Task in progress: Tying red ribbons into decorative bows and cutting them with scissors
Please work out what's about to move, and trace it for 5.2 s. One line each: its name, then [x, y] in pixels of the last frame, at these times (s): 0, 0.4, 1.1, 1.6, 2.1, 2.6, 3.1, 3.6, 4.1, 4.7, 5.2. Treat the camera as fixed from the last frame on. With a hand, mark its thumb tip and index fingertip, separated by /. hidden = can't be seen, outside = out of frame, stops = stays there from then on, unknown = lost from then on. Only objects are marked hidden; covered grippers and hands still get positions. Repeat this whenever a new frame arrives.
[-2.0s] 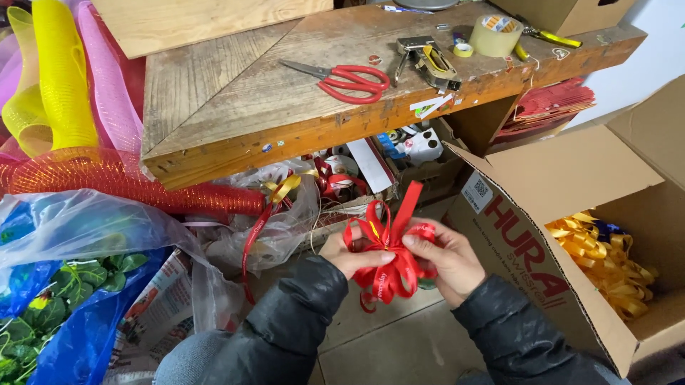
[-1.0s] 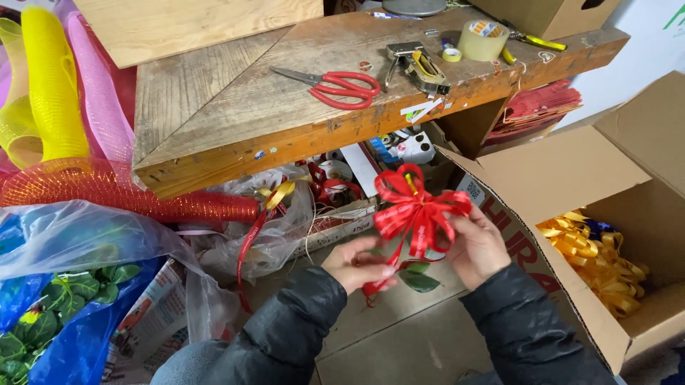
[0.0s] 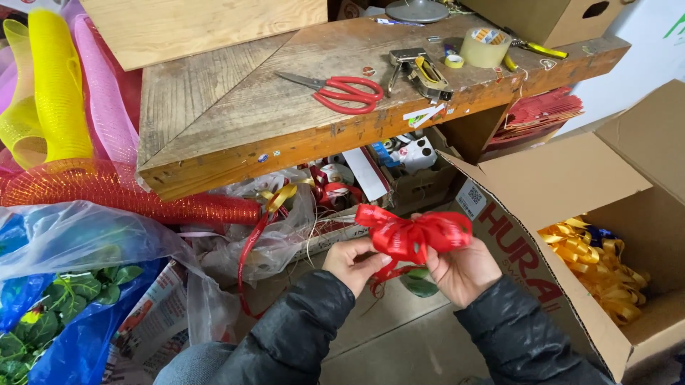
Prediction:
red ribbon bow: [412, 233] [376, 247] [370, 236] [360, 229] [321, 196] [310, 195] [311, 190] [336, 190] [355, 200] stops
red-handled scissors: [334, 90] [334, 90] [334, 90] [334, 90] [334, 90] [329, 90] [405, 168] [429, 283] [406, 292] stops
left hand: [394, 256]/[391, 248] [374, 238]/[365, 234] [374, 237]/[359, 229] [354, 227]/[355, 220] [326, 204]/[318, 194] [310, 198]/[303, 188] [312, 201]/[308, 189] [322, 219]/[327, 206] [335, 231]/[339, 219] [334, 229]/[339, 218] [332, 225]/[336, 212]
right hand: [439, 222]/[426, 217] [403, 240]/[418, 218] [378, 266]/[390, 217] [373, 269]/[376, 232] [406, 189]/[410, 172] [351, 103]/[353, 88] [399, 188]/[391, 176] [412, 331]/[427, 279] [395, 337]/[405, 278] [396, 337]/[411, 291] [399, 333]/[423, 299]

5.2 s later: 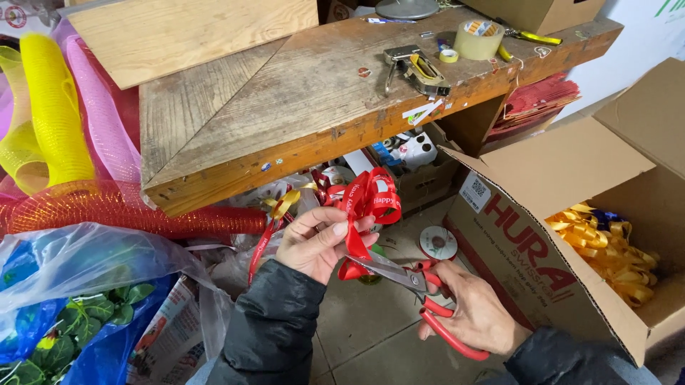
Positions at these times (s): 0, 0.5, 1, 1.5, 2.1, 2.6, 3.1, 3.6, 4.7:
red ribbon bow: [365, 205] [362, 209] [362, 211] [363, 213] [363, 213] [353, 211] [337, 196] [330, 194] [340, 201]
red-handled scissors: [424, 291] [429, 292] [430, 292] [429, 292] [429, 292] [437, 287] [442, 295] [398, 304] [396, 291]
left hand: [342, 230]/[346, 217] [339, 226]/[343, 213] [338, 224]/[342, 211] [344, 226]/[347, 213] [346, 224]/[348, 211] [336, 222]/[338, 206] [328, 216]/[325, 200] [333, 212]/[327, 202] [343, 225]/[336, 211]
right hand: [416, 332]/[438, 296] [419, 326]/[443, 304] [422, 314]/[437, 313] [419, 319]/[437, 304] [417, 319]/[433, 312] [431, 323]/[446, 281] [441, 322]/[428, 304] [415, 310]/[378, 323] [388, 297]/[375, 315]

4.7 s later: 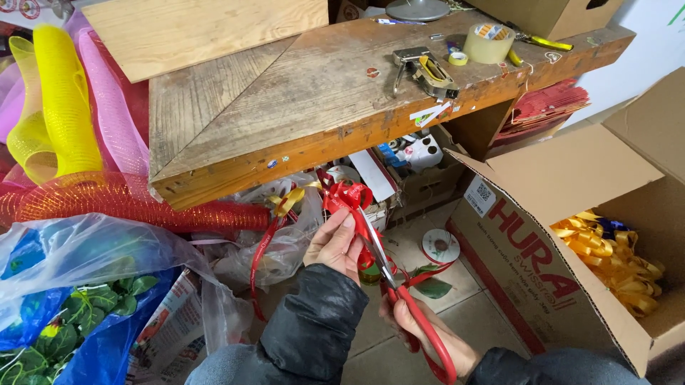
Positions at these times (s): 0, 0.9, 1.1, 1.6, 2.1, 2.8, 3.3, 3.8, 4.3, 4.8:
red ribbon bow: [347, 201] [349, 202] [349, 202] [349, 204] [339, 203] [386, 225] stops
red-handled scissors: [400, 293] [402, 291] [402, 291] [403, 297] [429, 312] [435, 303] stops
left hand: [349, 224]/[342, 211] [348, 224]/[340, 213] [347, 224]/[340, 213] [345, 225]/[339, 213] [329, 213]/[324, 199] [365, 245]/[371, 228] [364, 242]/[370, 224] [362, 241]/[368, 224] stops
right hand: [392, 299]/[378, 317] [400, 293]/[382, 323] [397, 295]/[397, 320] [388, 302]/[410, 323] [442, 329]/[416, 331] [426, 344]/[427, 287] [422, 341]/[441, 311] [424, 341]/[444, 322] [424, 340]/[441, 321] [424, 341]/[440, 328]

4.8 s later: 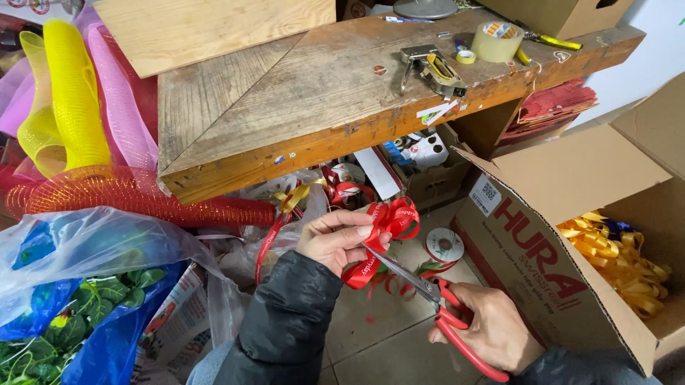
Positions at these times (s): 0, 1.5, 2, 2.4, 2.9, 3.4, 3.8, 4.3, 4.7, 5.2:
red ribbon bow: [389, 227] [593, 251] stops
red-handled scissors: [440, 304] [424, 325] [368, 146] [338, 97] [345, 97] stops
length of red printed ribbon: [430, 275] [430, 275] [430, 275] [430, 275] [379, 295] [358, 275] [396, 226] [375, 251] [402, 255] [382, 260]
left hand: [365, 234]/[370, 219] [537, 201]/[529, 175] [295, 195]/[289, 193] [280, 197]/[282, 193] [301, 203]/[304, 200] [324, 211]/[323, 206] [388, 258]/[400, 225] [378, 242]/[383, 242] [377, 242]/[381, 247] [380, 236]/[384, 242]
right hand: [426, 338]/[443, 325] [421, 340]/[445, 321] [372, 159]/[392, 160] [332, 103]/[352, 94] [381, 311]/[376, 310] [366, 288]/[360, 279] [426, 250]/[414, 210] [586, 243]/[577, 221] [641, 308]/[638, 292] [632, 293]/[630, 286]

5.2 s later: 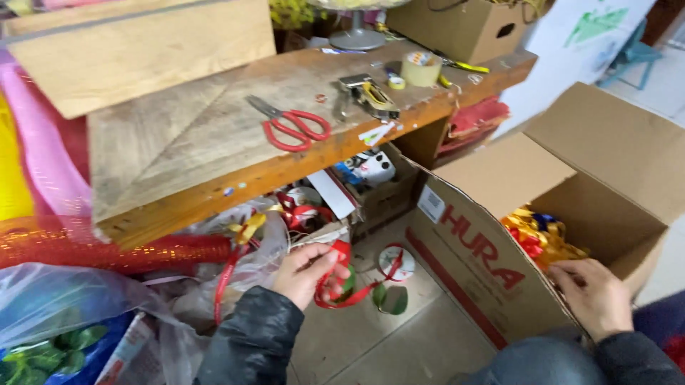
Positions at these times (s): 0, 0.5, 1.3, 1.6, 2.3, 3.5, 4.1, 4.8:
length of red printed ribbon: [336, 276] [338, 273] [366, 271] [372, 287] [359, 264] stops
left hand: [335, 254]/[340, 259] [340, 256]/[349, 257] [365, 273]/[364, 257] [372, 280]/[371, 274] [359, 260]/[363, 256] stops
right hand: [553, 273]/[551, 267] [425, 253]/[416, 257] [408, 241]/[401, 244] [402, 247]/[396, 251] [384, 263]/[376, 253] [374, 272]/[367, 264] [376, 268]/[368, 263] [380, 263]/[373, 258]

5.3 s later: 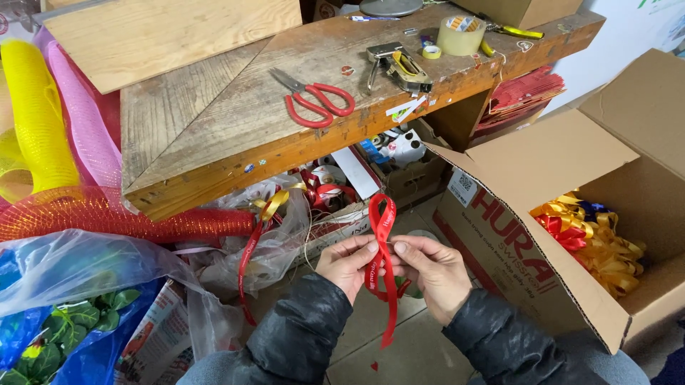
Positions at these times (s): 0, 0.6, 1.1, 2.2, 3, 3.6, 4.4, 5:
length of red printed ribbon: [381, 248] [391, 252] [391, 253] [401, 256] [418, 264] [417, 267] [413, 267] [409, 266]
left hand: [376, 247]/[381, 239] [382, 248]/[387, 242] [384, 247]/[391, 243] [394, 259]/[395, 251] [392, 260]/[399, 247] [398, 265]/[394, 245] [395, 269]/[396, 245] [395, 269]/[394, 242]
right hand: [399, 249]/[392, 239] [403, 248]/[387, 242] [411, 250]/[387, 236] [401, 248]/[396, 240] [421, 239]/[410, 236] [414, 248]/[412, 249] [411, 252]/[409, 254] [406, 256]/[406, 257]

